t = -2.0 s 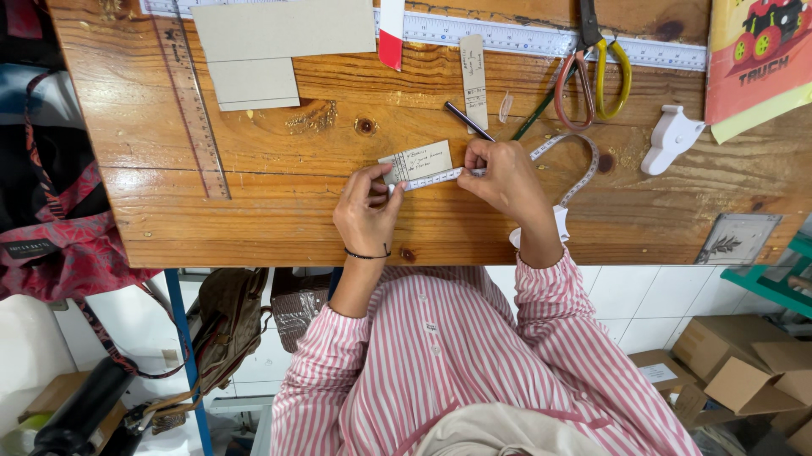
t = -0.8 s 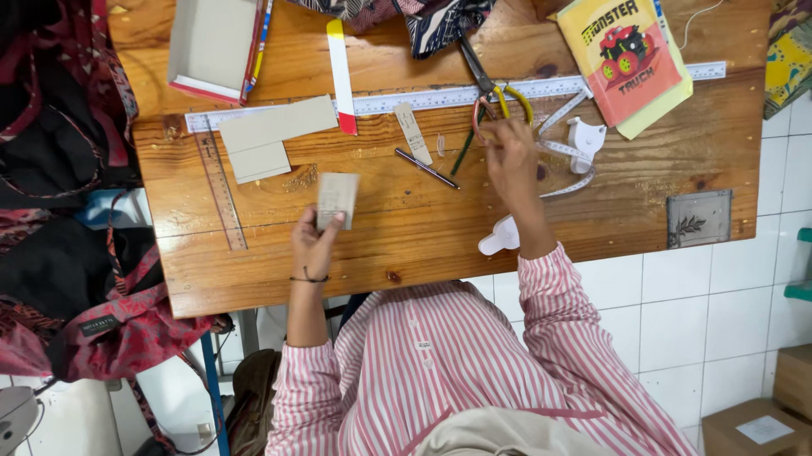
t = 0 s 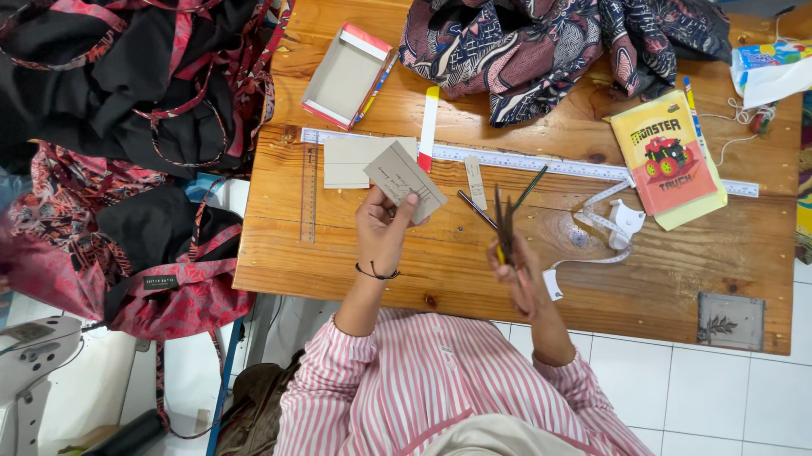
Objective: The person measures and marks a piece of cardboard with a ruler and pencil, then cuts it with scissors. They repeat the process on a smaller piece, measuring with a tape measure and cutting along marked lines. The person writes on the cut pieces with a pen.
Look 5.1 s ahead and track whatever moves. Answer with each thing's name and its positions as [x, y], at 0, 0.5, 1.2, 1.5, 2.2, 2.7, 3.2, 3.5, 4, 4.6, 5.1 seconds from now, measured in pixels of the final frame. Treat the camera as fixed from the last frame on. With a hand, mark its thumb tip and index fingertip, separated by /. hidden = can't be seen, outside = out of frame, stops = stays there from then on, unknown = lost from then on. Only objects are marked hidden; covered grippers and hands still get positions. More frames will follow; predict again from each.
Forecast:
small cardboard piece with handwriting: [405, 181] [415, 185] [416, 186] [417, 187] [420, 188] stops
scissors with yellow and pink handles: [507, 243] [471, 253] stops
left hand: [410, 199]/[412, 189] [423, 199]/[422, 184] [424, 206]/[422, 190] [425, 205]/[424, 192] [427, 205]/[427, 189] stops
right hand: [496, 265]/[493, 246] [450, 268]/[456, 246] [447, 269]/[452, 240] [448, 269]/[451, 241] [448, 268]/[453, 240] [448, 268]/[456, 244] [448, 264]/[459, 247] stops

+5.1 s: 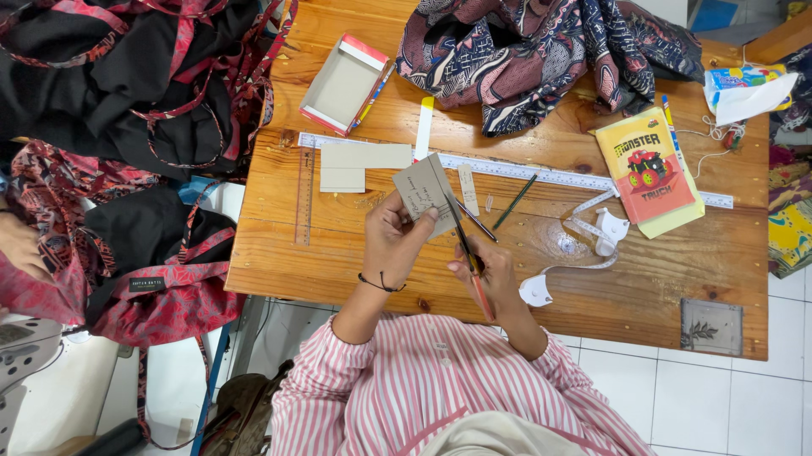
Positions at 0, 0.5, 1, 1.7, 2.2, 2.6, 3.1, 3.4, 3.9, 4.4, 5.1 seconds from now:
small cardboard piece with handwriting: [426, 196] [427, 205] [433, 210] [434, 210] [441, 216] [442, 217] [448, 227] [447, 228] [448, 230] [452, 234] [455, 234]
left hand: [432, 213]/[433, 195] [423, 196]/[415, 204] [432, 200]/[427, 205] [432, 202]/[424, 213] [440, 208]/[434, 215] [439, 209]/[431, 218] [446, 219]/[441, 223] [444, 219]/[439, 223] [445, 221]/[441, 223] [451, 224]/[448, 224] [452, 223]/[448, 226]
right hand: [446, 263]/[460, 256] [446, 266]/[461, 258] [448, 267]/[464, 257] [449, 267]/[468, 259] [451, 265]/[468, 256] [450, 266]/[471, 258] [453, 265]/[469, 244] [453, 264]/[467, 245] [452, 264]/[466, 241] [456, 259]/[469, 239] [456, 257]/[467, 235]

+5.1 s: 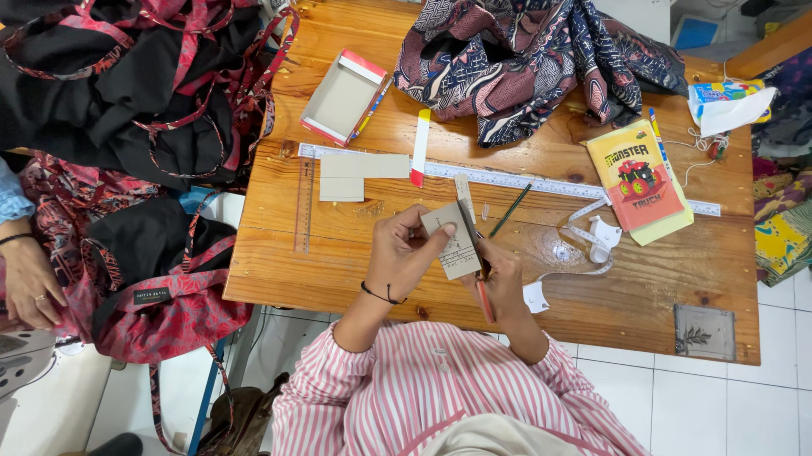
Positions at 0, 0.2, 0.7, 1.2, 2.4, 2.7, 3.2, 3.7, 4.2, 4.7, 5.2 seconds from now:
small cardboard piece with handwriting: [452, 239] [452, 239] [454, 239] [444, 228] [404, 217] [417, 223] [421, 225] stops
scissors with yellow and pink handles: [480, 263] [480, 263] [481, 254] [509, 222] [459, 266] [459, 270] [460, 275] [463, 278] stops
left hand: [449, 229]/[445, 232] [449, 229]/[445, 231] [452, 228]/[450, 229] [447, 218]/[445, 219] [413, 229]/[412, 218] [425, 234]/[425, 220] [427, 235]/[425, 232] stops
right hand: [453, 263]/[463, 241] [455, 262]/[464, 242] [466, 254]/[469, 233] [468, 241]/[478, 218] [439, 279]/[448, 262] [439, 291]/[446, 268] [441, 290]/[446, 272] [442, 288]/[448, 270] [442, 288]/[452, 274] stops

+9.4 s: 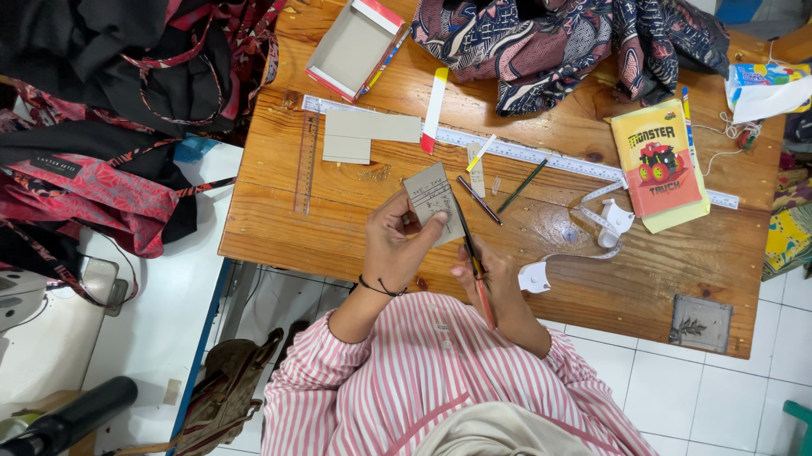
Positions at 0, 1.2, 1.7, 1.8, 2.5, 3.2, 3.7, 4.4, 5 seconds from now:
small cardboard piece with handwriting: [434, 204] [431, 208] [430, 212] [430, 213] [430, 217] [436, 221] stops
left hand: [442, 216]/[439, 211] [440, 215]/[437, 197] [424, 196]/[422, 201] [426, 197]/[422, 204] [425, 199]/[423, 207] [431, 205]/[428, 211] stops
right hand: [450, 267]/[462, 256] [450, 263]/[462, 257] [447, 266]/[461, 261] [447, 267]/[461, 260] [446, 264]/[460, 259] [446, 268]/[459, 248] [445, 265]/[457, 245] [447, 262]/[458, 238] [446, 264]/[458, 237]

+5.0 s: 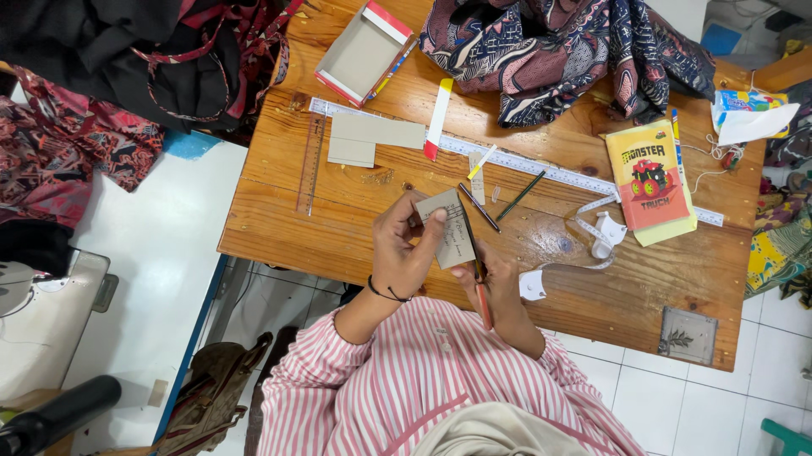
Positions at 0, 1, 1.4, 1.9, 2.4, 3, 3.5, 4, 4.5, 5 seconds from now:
small cardboard piece with handwriting: [445, 228] [373, 200] [362, 228] [361, 239] [365, 251] stops
scissors with yellow and pink handles: [477, 266] [456, 242] [468, 258] [474, 230] stops
dark purple pen: [480, 208] [480, 208] [480, 208] [469, 214] [409, 235] [378, 213] [359, 222] [356, 223] stops
left hand: [442, 211]/[440, 215] [353, 192]/[357, 184] [352, 236]/[333, 222] [360, 255]/[342, 241] [361, 273]/[363, 242] stops
right hand: [449, 266]/[461, 241] [444, 256]/[465, 235] [466, 282]/[472, 246] [482, 238]/[489, 231] [418, 259]/[428, 257] [406, 245]/[408, 244] [382, 262]/[387, 258] [383, 261]/[388, 256] [378, 266]/[382, 263] [377, 270]/[382, 266]

